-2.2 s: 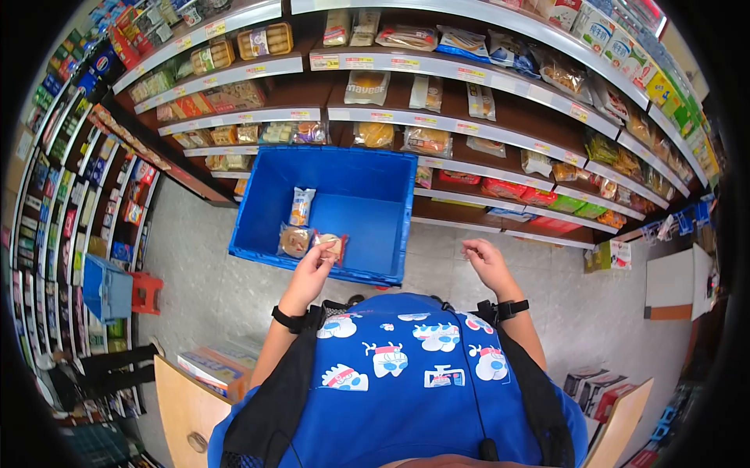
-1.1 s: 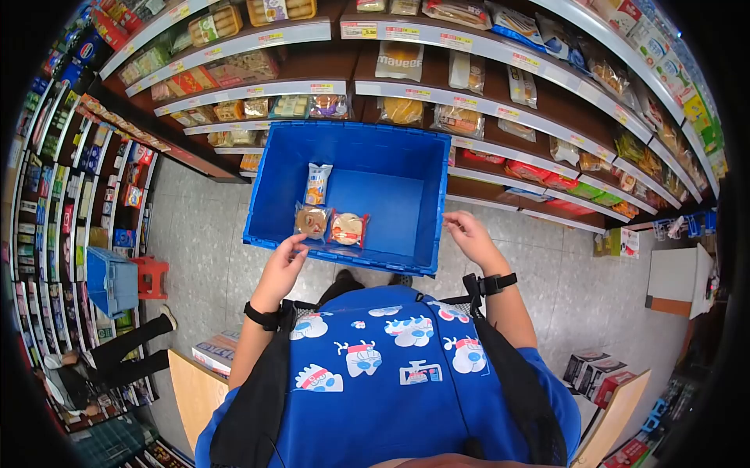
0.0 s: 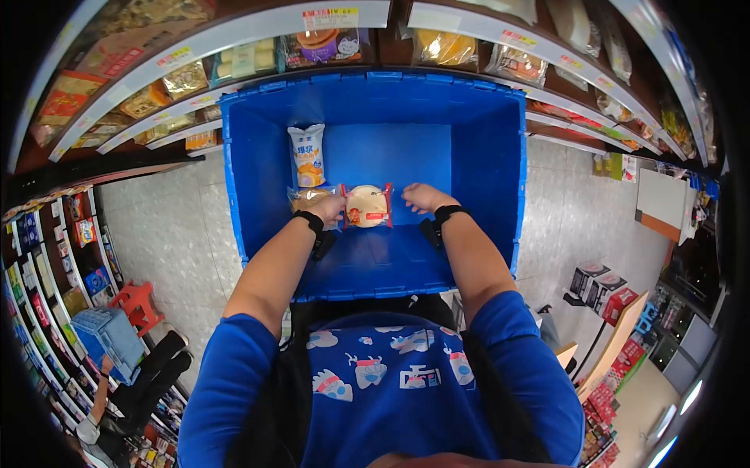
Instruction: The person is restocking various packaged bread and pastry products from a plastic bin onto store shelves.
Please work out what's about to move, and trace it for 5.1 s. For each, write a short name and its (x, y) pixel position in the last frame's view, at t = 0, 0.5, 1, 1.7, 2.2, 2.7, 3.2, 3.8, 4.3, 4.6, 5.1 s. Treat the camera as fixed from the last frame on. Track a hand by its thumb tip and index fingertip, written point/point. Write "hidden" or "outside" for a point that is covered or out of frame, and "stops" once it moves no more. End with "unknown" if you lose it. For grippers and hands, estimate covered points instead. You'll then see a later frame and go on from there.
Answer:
round pale bread in red-edged clear wrapper: (367, 206) (367, 206) (370, 205) (372, 199) (367, 269) (491, 288) (488, 309) (484, 321) (533, 302) (582, 286) (613, 277)
left hand: (348, 199)/(348, 203) (352, 202)/(353, 204) (351, 200)/(353, 202) (346, 197)/(345, 187) (319, 322)/(318, 275) (476, 340)/(472, 305) (474, 362)/(472, 330) (469, 375)/(473, 351) (534, 337)/(532, 316) (591, 313)/(588, 297) (626, 295)/(622, 283)
right hand: (404, 196)/(404, 198) (388, 201)/(393, 194) (383, 196)/(383, 195) (402, 204)/(399, 198) (443, 293)/(426, 261) (561, 306)/(547, 281) (551, 329)/(540, 304) (536, 343)/(528, 317) (576, 317)/(568, 297) (610, 298)/(604, 281) (630, 293)/(627, 278)

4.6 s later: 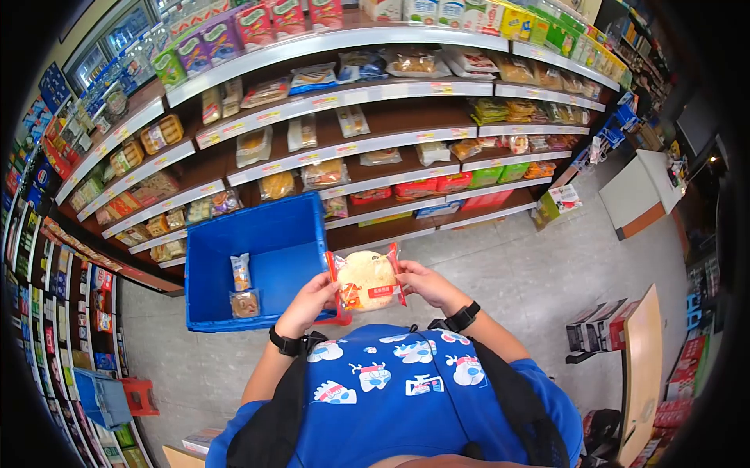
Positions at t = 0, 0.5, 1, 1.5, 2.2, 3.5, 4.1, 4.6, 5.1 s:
round pale bread in red-edged clear wrapper: (367, 281) (450, 267) (495, 231) (509, 177) (502, 157) hidden hidden hidden hidden
left hand: (337, 282)/(344, 276) (428, 265)/(429, 260) (482, 221)/(483, 223) (497, 164)/(496, 165) (494, 151)/(490, 153) (486, 144)/(479, 149) (491, 139)/(484, 137) (479, 151)/(474, 152) (462, 153)/(453, 152)
right hand: (398, 275)/(389, 266) (479, 269)/(468, 259) (519, 244)/(510, 235) (530, 187)/(522, 183) (516, 159)/(509, 159) (502, 138)/(498, 133) (502, 137)/(498, 131) (512, 144)/(506, 145) (520, 148)/(513, 149)

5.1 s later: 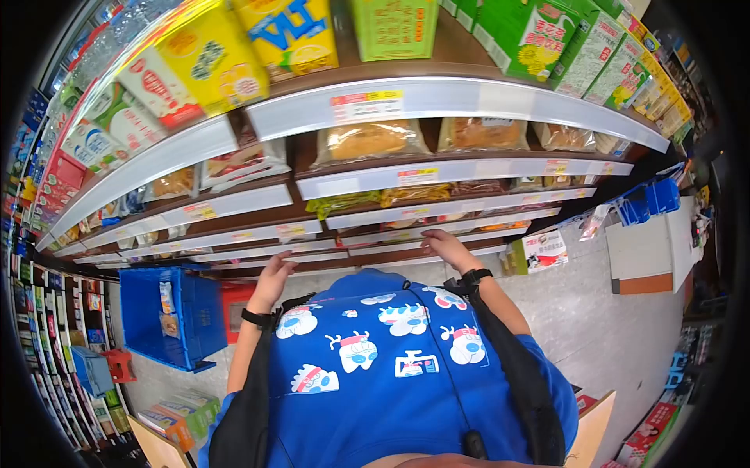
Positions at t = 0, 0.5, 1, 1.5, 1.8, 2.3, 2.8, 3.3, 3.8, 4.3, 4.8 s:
left hand: (292, 265)/(291, 254) (260, 287)/(265, 275) (252, 301)/(257, 287) (245, 358)/(247, 345) (226, 367)/(227, 354) (175, 367)/(178, 356) (156, 373)/(157, 364) (156, 383)/(157, 375) (147, 375)/(149, 367) (123, 369)/(124, 362) (117, 369)/(118, 361)
right hand: (428, 242)/(422, 236) (386, 282)/(383, 272) (383, 317)/(381, 306) (386, 353)/(384, 343) (366, 371)/(365, 360) (293, 390)/(295, 378) (250, 392)/(253, 381) (243, 375)/(246, 365) (221, 377)/(224, 367) (183, 381)/(186, 373) (170, 369)/(173, 362)

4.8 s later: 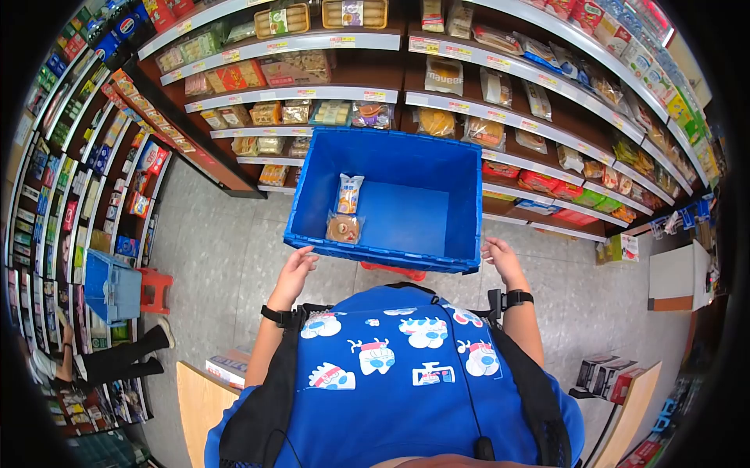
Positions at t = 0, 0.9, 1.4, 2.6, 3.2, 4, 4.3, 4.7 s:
white, orange and blue croissant packet: (348, 194) (348, 194) (348, 194) (342, 187) (365, 187) (332, 143) (326, 153) (390, 168)
left hand: (311, 260)/(312, 249) (297, 186)/(304, 182) (320, 179)/(328, 182) (339, 180)/(337, 188) (360, 180)/(353, 179) (311, 158)/(316, 134) (306, 168)/(309, 142) (376, 184)/(373, 155)
right hand: (490, 246)/(485, 239) (407, 199)/(404, 197) (365, 200)/(365, 203) (348, 188)/(355, 190) (361, 184)/(366, 185) (329, 144)/(340, 141) (326, 158)/(335, 151) (399, 174)/(401, 163)

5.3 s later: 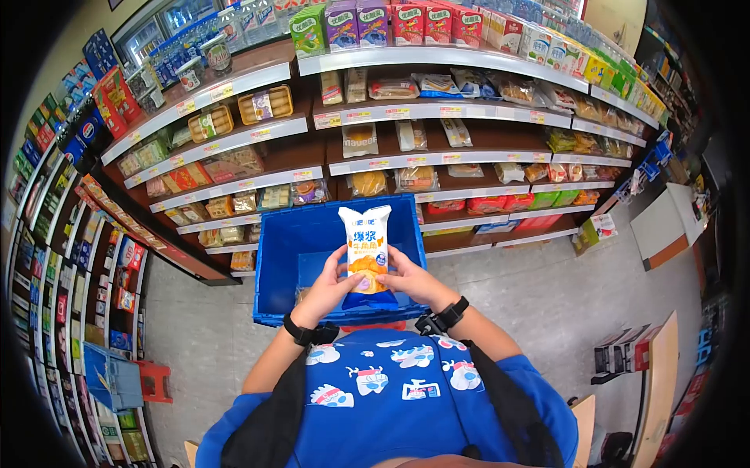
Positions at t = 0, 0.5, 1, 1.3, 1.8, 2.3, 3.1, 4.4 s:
white, orange and blue croissant packet: (367, 254) (362, 254) (403, 246) (488, 234) (564, 233) (574, 213) (539, 145) (528, 139)
left hand: (361, 277)/(348, 248) (358, 275)/(344, 249) (397, 266)/(382, 239) (483, 252)/(467, 226) (562, 259)/(547, 227) (569, 242)/(560, 207) (538, 167)/(526, 142) (525, 144)/(517, 130)
right hand: (378, 277)/(379, 247) (375, 280)/(376, 247) (414, 277)/(415, 241) (496, 262)/(493, 229) (567, 254)/(562, 237) (575, 235)/(572, 220) (543, 166)/(541, 151) (534, 142)/(529, 135)

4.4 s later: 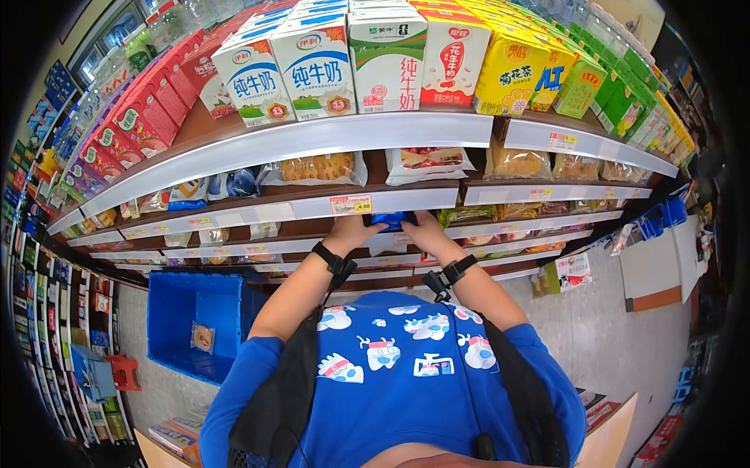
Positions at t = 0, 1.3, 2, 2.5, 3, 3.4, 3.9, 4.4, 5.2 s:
left hand: (383, 227)/(376, 201) (314, 344)/(318, 328) (287, 409)/(288, 394) (209, 402)/(209, 390) (180, 395)/(180, 384) (175, 395)/(174, 384) (167, 386)/(167, 375) (131, 359)/(132, 350) (128, 349)/(132, 340)
right hand: (403, 223)/(403, 206) (421, 349)/(419, 340) (394, 396)/(391, 387) (305, 403)/(303, 394) (249, 400)/(248, 391) (249, 378)/(247, 370) (230, 370)/(230, 362) (183, 365)/(184, 358) (172, 347)/(177, 342)

